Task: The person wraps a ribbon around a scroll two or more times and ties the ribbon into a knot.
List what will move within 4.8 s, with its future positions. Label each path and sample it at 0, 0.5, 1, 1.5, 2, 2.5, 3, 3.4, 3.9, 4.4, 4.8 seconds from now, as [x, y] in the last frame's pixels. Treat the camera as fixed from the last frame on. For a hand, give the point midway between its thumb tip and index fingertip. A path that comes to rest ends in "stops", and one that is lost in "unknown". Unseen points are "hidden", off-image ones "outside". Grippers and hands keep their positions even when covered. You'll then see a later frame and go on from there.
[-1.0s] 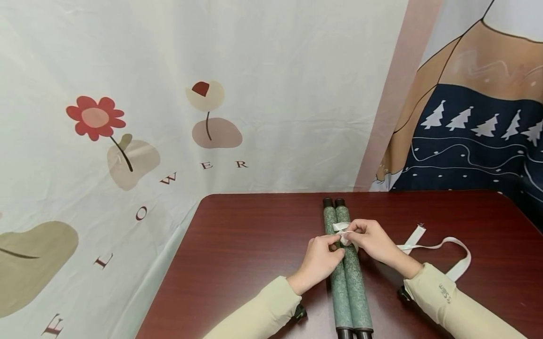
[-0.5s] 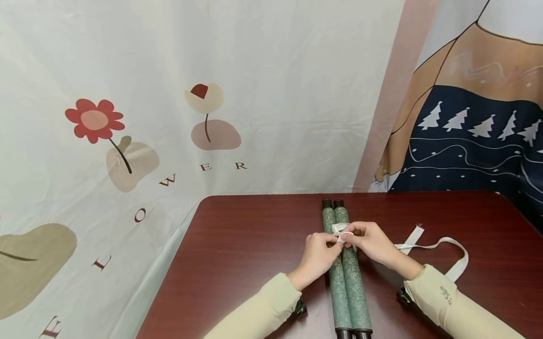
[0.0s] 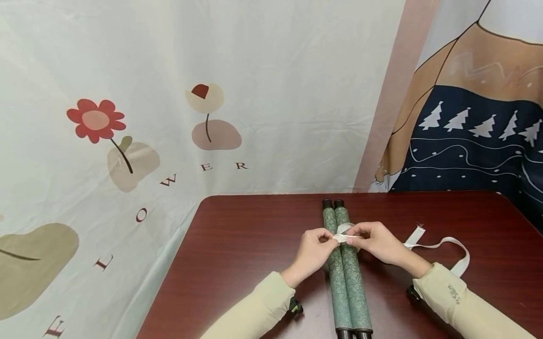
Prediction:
left hand: [331, 244] [326, 243] [323, 242] [307, 239] [291, 239] [277, 241] [261, 242] [254, 244] [246, 251] [238, 260] [234, 261]
right hand: [341, 242] [347, 245] [358, 241] [366, 241] [381, 242] [397, 239] [409, 237] [415, 238] [423, 240] [427, 244] [429, 247]

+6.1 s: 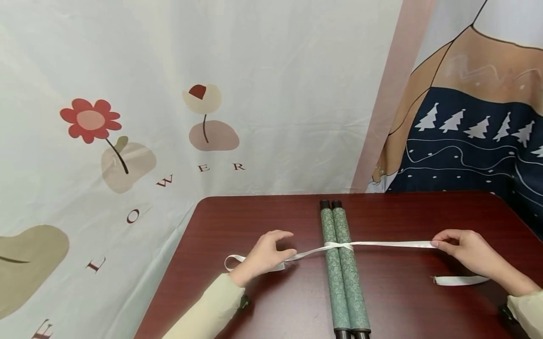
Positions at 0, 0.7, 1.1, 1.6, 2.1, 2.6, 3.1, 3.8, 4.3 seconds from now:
left hand: [287, 244] [301, 259] [296, 268] [299, 245] [302, 217] [309, 218] [309, 225] stops

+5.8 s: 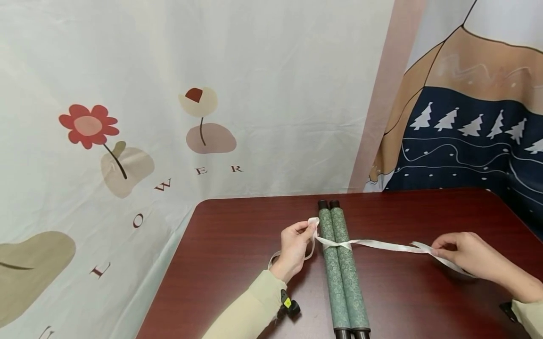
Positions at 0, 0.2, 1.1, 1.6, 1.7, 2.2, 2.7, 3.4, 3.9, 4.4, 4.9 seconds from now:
left hand: [310, 225] [309, 224] [309, 225] [309, 225] [309, 225] [314, 224] [322, 227] [306, 222] [307, 228] [295, 228] [296, 239]
right hand: [427, 254] [413, 241] [339, 222] [318, 229] [318, 229] [320, 223] [320, 223] [325, 221] [327, 221] [330, 218] [334, 216]

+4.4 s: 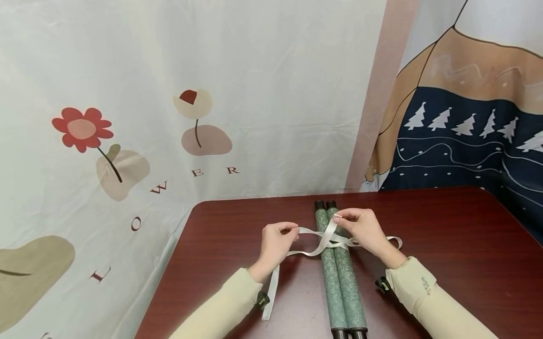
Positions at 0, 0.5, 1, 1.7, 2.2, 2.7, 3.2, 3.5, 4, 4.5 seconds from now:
left hand: [292, 229] [293, 240] [321, 262] [361, 284] [361, 283] [324, 220] [330, 228] [330, 228] [326, 229] [323, 228]
right hand: [327, 219] [330, 216] [330, 216] [330, 216] [329, 218] [327, 218] [326, 220] [330, 230] [324, 258] [342, 262]

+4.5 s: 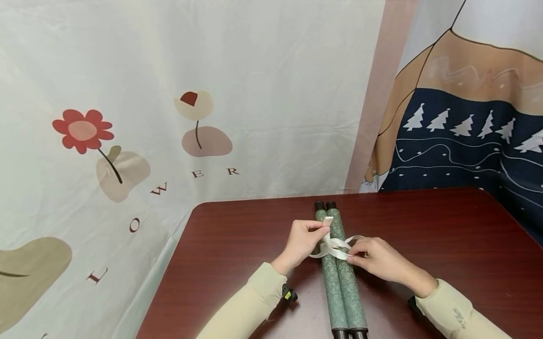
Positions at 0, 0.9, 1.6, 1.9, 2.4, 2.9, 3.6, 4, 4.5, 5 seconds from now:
left hand: [323, 229] [318, 228] [315, 228] [313, 228] [312, 228] [314, 229] [321, 235] [326, 242] [338, 263] [341, 275]
right hand: [342, 262] [380, 275] [414, 282] [429, 281] [444, 273] [434, 262] [353, 261] [355, 257] [356, 247] [354, 243]

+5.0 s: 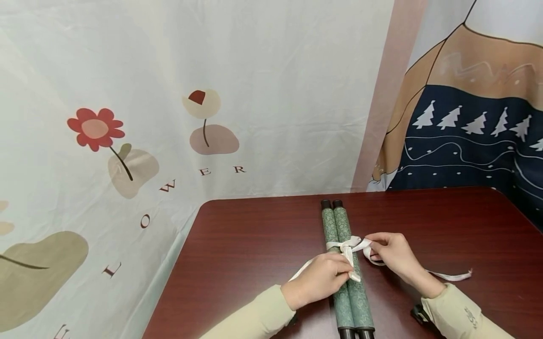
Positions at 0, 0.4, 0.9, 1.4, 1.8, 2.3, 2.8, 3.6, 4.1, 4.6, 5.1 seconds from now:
left hand: [347, 273] [348, 278] [340, 286] [335, 287] [341, 251] [344, 242] [343, 244] [337, 233] [341, 233] [344, 241] [346, 247]
right hand: [361, 242] [360, 241] [355, 238] [356, 237] [356, 239] [356, 241] [356, 244] [350, 244] [344, 243] [346, 242] [358, 235]

